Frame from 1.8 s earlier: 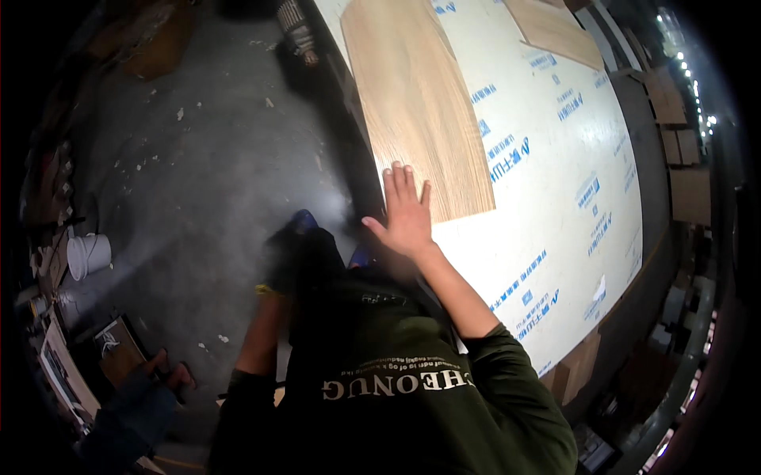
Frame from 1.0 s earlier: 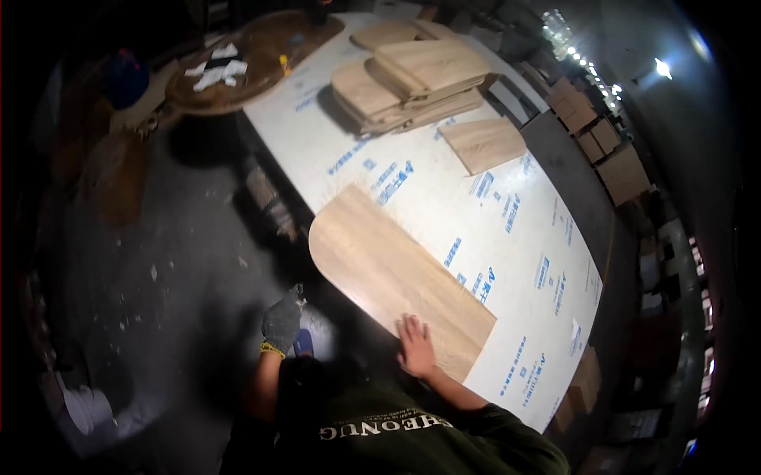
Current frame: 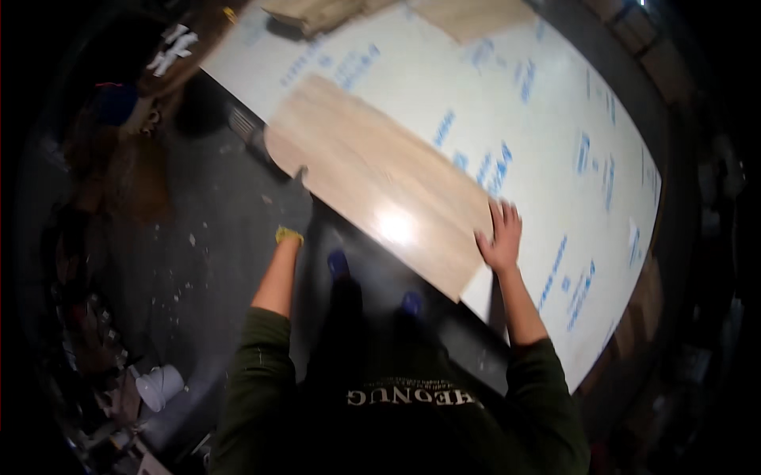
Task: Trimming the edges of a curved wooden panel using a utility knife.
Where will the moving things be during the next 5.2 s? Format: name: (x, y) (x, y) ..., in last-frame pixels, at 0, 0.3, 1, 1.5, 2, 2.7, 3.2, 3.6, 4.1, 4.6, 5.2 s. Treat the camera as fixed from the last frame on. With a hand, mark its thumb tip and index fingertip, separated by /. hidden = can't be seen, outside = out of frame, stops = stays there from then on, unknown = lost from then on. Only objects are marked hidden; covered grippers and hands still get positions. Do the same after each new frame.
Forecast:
curved wooden panel: (375, 178) (385, 190) (378, 190) (382, 169) (378, 179) (397, 192) (399, 194) (402, 196) (410, 191) (402, 200) (393, 194)
orange utility knife: hidden hidden (388, 342) (427, 320) (372, 289) (297, 243) (283, 237) (287, 230) (296, 230) (302, 276) hidden
left hand: (301, 191)/(301, 168) (350, 230)/(349, 208) (435, 312)/(435, 292) (483, 325)/(483, 321) (258, 252)/(247, 244) (280, 183)/(289, 187) (278, 190)/(281, 191) (282, 179)/(284, 173) (306, 177)/(299, 155) (317, 271)/(314, 249) (311, 191)/(310, 170)
right hand: (476, 233)/(493, 203) (470, 228)/(485, 199) (470, 222)/(489, 198) (480, 213)/(488, 188) (424, 285)/(429, 256) (440, 258)/(480, 252) (383, 251)/(411, 219) (376, 270)/(380, 242) (389, 263)/(373, 232) (358, 240)/(342, 220) (468, 232)/(482, 202)

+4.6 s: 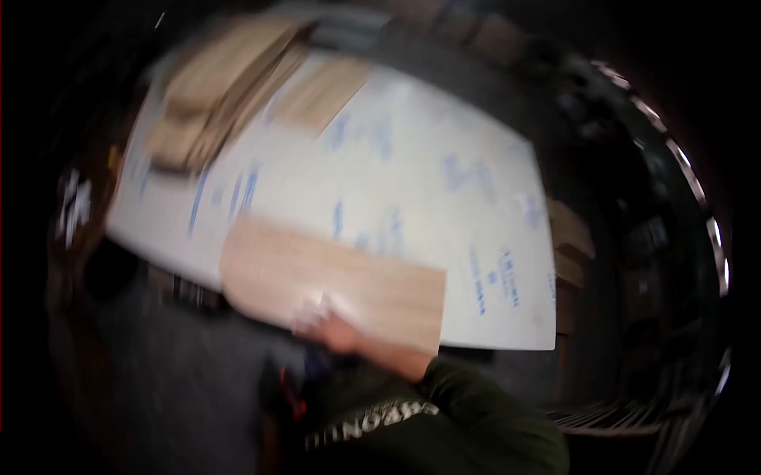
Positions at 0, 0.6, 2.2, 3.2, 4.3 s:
curved wooden panel: (333, 289) (324, 288) (345, 295) (342, 296) (359, 308)
orange utility knife: (288, 389) hidden hidden (397, 394) (366, 374)
left hand: (297, 380)/(283, 363) (257, 317)/(248, 299) (297, 330)/(292, 307) (414, 354)/(404, 352) (372, 368)/(360, 368)
right hand: (317, 337)/(295, 329) (396, 284)/(394, 256) unknown

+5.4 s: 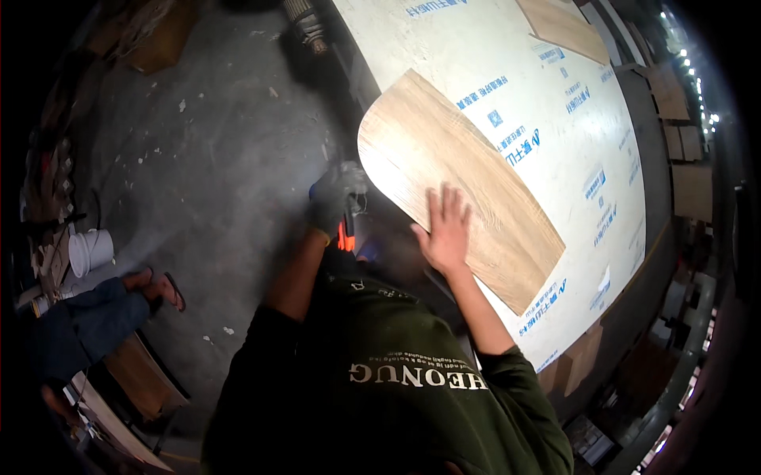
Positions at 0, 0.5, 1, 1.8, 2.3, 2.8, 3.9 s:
curved wooden panel: (464, 184) (464, 180) (460, 189) (463, 208) (464, 210) (461, 208) (426, 149)
orange utility knife: (346, 226) (285, 296) (287, 239) (302, 128) hidden hidden hidden
left hand: (352, 175)/(356, 171) (278, 250)/(277, 237) (299, 194)/(304, 182) (348, 125)/(342, 129) (353, 125)/(362, 116) (353, 135)/(370, 119) (330, 140)/(345, 122)
right hand: (414, 225)/(430, 189) (376, 106)/(409, 74) (375, 101)/(406, 76) (432, 146)/(442, 151) (422, 150)/(441, 153) (420, 148)/(439, 150) (413, 132)/(451, 109)

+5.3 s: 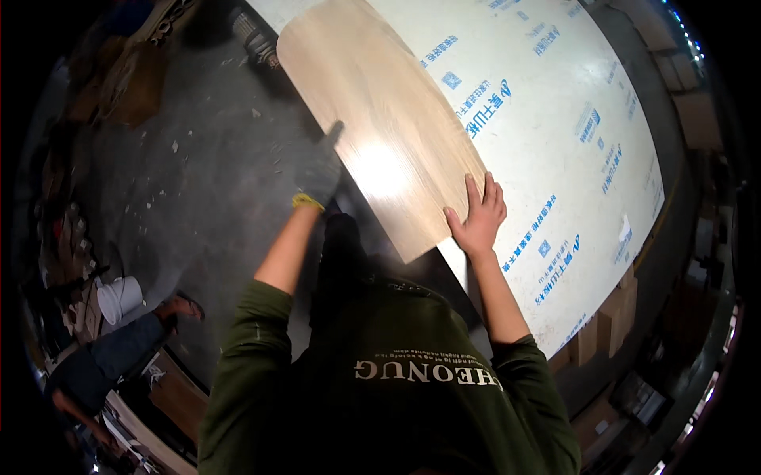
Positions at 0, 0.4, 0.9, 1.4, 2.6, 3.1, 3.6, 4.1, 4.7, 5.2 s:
curved wooden panel: (380, 119) (382, 110) (476, 106) (557, 275) (588, 244) stops
curved wooden panel: outside outside outside outside outside (518, 9) (497, 21) (430, 64) (409, 82) (438, 115)
orange utility knife: hidden hidden (346, 234) (479, 268) (276, 120) (223, 108) (218, 113) (198, 143) (208, 166) (217, 110)
left hand: (331, 153)/(339, 127) (379, 264)/(373, 256) (364, 186)/(360, 161) (509, 249)/(516, 247) (277, 102)/(289, 103) (228, 97)/(236, 102) (221, 102)/(223, 106) (202, 127)/(206, 128) (213, 160)/(217, 154) (216, 112)/(215, 110)
right hand: (448, 211)/(469, 178) (417, 222)/(436, 177) (516, 217)/(524, 193) (548, 376)/(554, 359) (456, 42)/(457, 53) (479, 2)/(486, 19) (457, 28)/(460, 39) (264, 95)/(274, 87) (229, 104)/(229, 90) (298, 17)/outside

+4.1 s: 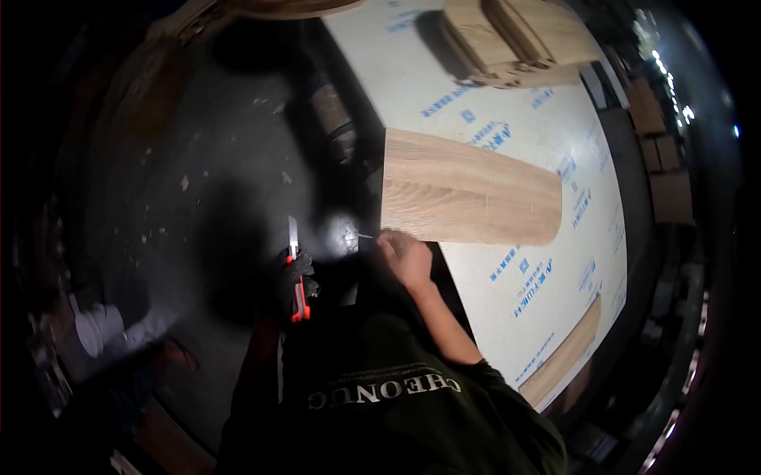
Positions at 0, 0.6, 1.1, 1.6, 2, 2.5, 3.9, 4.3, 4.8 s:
curved wooden panel: (476, 190) (425, 196) (430, 207) (425, 208) (424, 207) (422, 193) (482, 274) (496, 270) (494, 268)
orange utility knife: (296, 275) (301, 298) (342, 264) (337, 247) (341, 257) (337, 239) (361, 295) (344, 312) (341, 324)
left hand: (302, 258)/(305, 259) (311, 296)/(306, 281) (343, 267)/(331, 254) (337, 257)/(330, 247) (340, 263)/(334, 263) (344, 233)/(342, 223) (378, 285)/(375, 286) (363, 308)/(361, 304) (349, 318)/(355, 321)
right hand: (379, 246)/(387, 236) (331, 235)/(329, 214) (417, 153)/(429, 121) (419, 152)/(428, 124) (418, 152)/(427, 123) (416, 168)/(433, 130) (540, 265)/(530, 256) (452, 282)/(484, 249) (398, 292)/(400, 280)

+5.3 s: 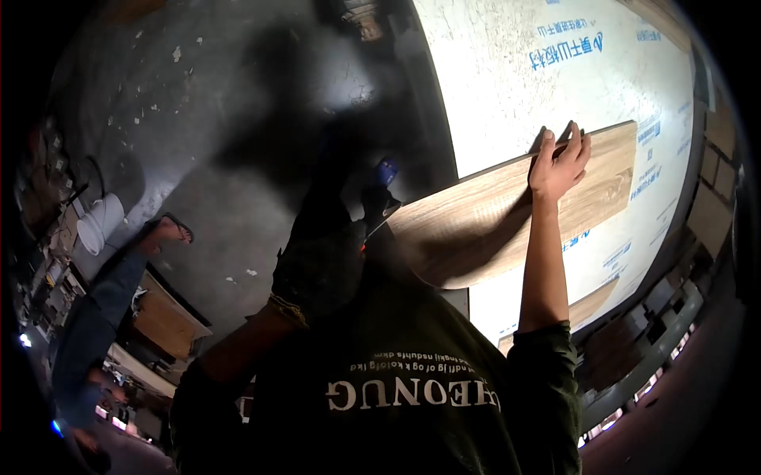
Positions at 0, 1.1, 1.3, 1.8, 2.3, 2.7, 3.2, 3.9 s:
curved wooden panel: (511, 208) (514, 208) (526, 206) (604, 239) (538, 235) (519, 214) (518, 216) (515, 210)
orange utility knife: (365, 246) (347, 208) (374, 198) (438, 191) (384, 238) (351, 325) (347, 281) (359, 256)
left hand: (361, 249)/(357, 235) (369, 215)/(363, 199) (391, 221)/(386, 218) (455, 218)/(456, 192) (398, 250)/(396, 245) (357, 330)/(363, 318) (353, 287)/(342, 267) (359, 263)/(351, 245)
right hand: (547, 132)/(575, 126) (547, 135)/(572, 128) (538, 136)/(569, 135) (432, 256)/(481, 240) (444, 246)/(434, 234) (401, 258)/(386, 241) (411, 210)/(380, 202) (414, 204)/(389, 189)

